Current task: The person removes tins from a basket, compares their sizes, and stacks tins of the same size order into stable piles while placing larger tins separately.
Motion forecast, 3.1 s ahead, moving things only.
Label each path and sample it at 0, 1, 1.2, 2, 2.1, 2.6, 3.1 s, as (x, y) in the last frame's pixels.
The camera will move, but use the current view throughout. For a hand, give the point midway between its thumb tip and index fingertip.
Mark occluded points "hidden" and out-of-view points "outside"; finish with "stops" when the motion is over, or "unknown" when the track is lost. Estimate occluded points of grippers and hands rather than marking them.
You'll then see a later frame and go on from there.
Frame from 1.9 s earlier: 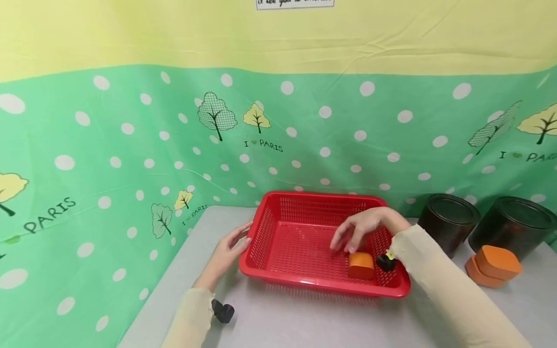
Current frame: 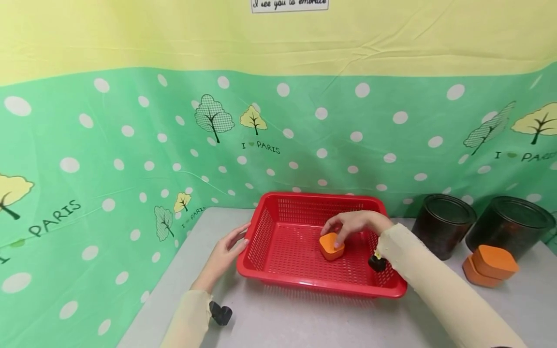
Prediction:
small orange square tin: (331, 246) (324, 238) (322, 235) (380, 207) (400, 207) (497, 237) hidden
right hand: (326, 244) (322, 237) (321, 233) (383, 205) (403, 205) (500, 231) unknown

